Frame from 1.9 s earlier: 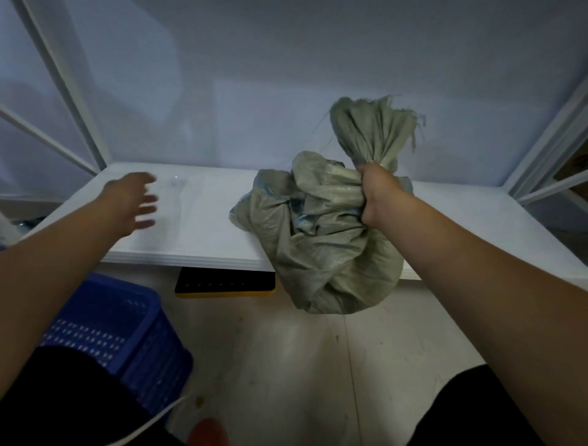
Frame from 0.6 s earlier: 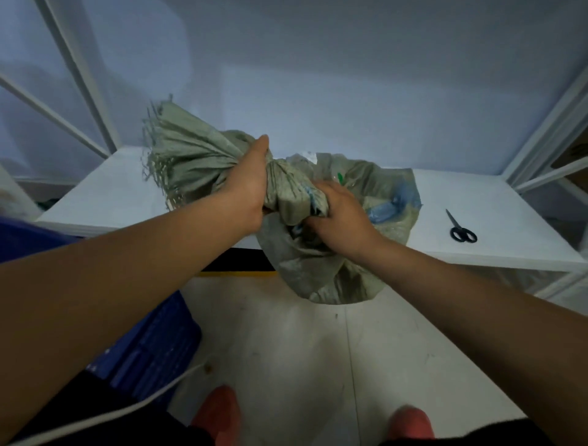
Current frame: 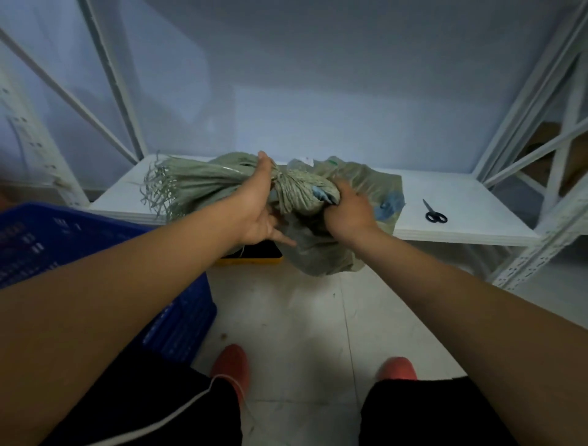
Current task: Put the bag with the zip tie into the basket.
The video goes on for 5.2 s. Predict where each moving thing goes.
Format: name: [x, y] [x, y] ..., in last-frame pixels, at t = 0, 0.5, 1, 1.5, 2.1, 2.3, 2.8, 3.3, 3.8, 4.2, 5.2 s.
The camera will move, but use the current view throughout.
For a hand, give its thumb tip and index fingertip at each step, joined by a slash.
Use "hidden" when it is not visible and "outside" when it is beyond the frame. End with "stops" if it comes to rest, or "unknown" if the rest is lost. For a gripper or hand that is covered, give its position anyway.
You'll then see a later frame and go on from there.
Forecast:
green woven sack: [308, 207] [311, 206] [291, 207] [266, 265] [301, 329] [309, 349] [301, 332] [299, 324] [300, 268] [299, 241] [288, 224]
left hand: [264, 146]/[285, 185] [307, 156]/[322, 171] [287, 138]/[296, 145] [293, 147]/[302, 164] [323, 290]/[318, 262] [323, 291]/[323, 270] [316, 327]/[297, 268] [303, 287]/[297, 278] [289, 213]/[277, 221] [275, 185]/[274, 184] [255, 141]/[264, 129]
right hand: [330, 211]/[325, 185] [339, 189]/[325, 173] [292, 213]/[293, 192] [298, 218]/[295, 212] [285, 246]/[289, 240] [298, 243]/[307, 236] [327, 247]/[325, 245] [324, 231]/[324, 237] [343, 183]/[343, 185] [343, 181]/[340, 182] [317, 173]/[304, 176]

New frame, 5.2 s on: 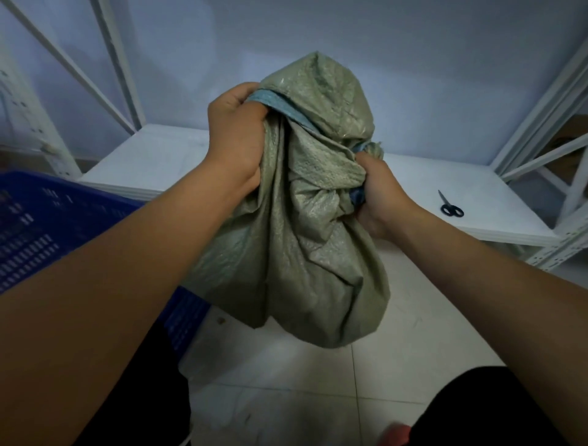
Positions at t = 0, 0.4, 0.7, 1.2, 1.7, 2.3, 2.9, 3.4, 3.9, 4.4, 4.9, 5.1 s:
green woven sack: [303, 211] [289, 185] [267, 195] [227, 204] [177, 178] [134, 225] [20, 168] outside [16, 282] outside outside outside
left hand: [272, 112]/[284, 98] [233, 114]/[250, 105] [200, 122]/[204, 139] [155, 127]/[180, 132] [66, 74]/[94, 72] outside/[35, 141] outside outside outside outside outside/[5, 238] outside
right hand: [340, 155]/[323, 158] [336, 132]/[331, 127] [320, 118]/[315, 112] [261, 130]/[256, 120] [197, 113]/[202, 100] [127, 179]/[144, 190] outside/[20, 78] outside outside outside outside outside

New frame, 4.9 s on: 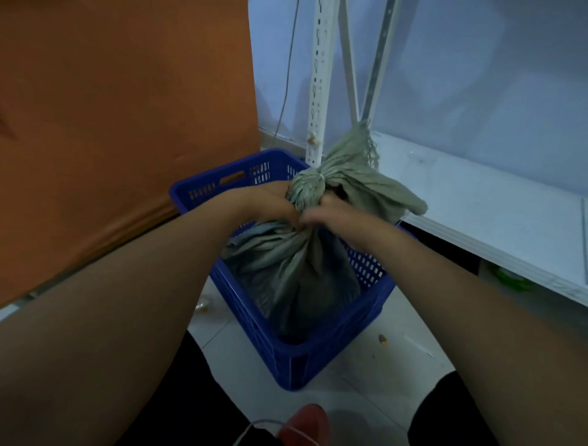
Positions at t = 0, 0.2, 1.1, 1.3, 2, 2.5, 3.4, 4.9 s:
green woven sack: [299, 253] [298, 247] [292, 248] [288, 249] [287, 277] [292, 271] [294, 247] [296, 270]
left hand: [297, 226]/[311, 211] [284, 222]/[285, 222] [308, 125]/[312, 135] [293, 118]/[300, 129] [310, 192]/[306, 175] [277, 232]/[284, 229] [280, 211]/[278, 202] [284, 246]/[286, 247]
right hand: [296, 218]/[290, 208] [340, 151]/[327, 157] [268, 219]/[287, 178] [291, 208]/[292, 192] [323, 269]/[322, 266] [330, 261]/[337, 259] [329, 235]/[329, 236] [312, 261]/[308, 259]

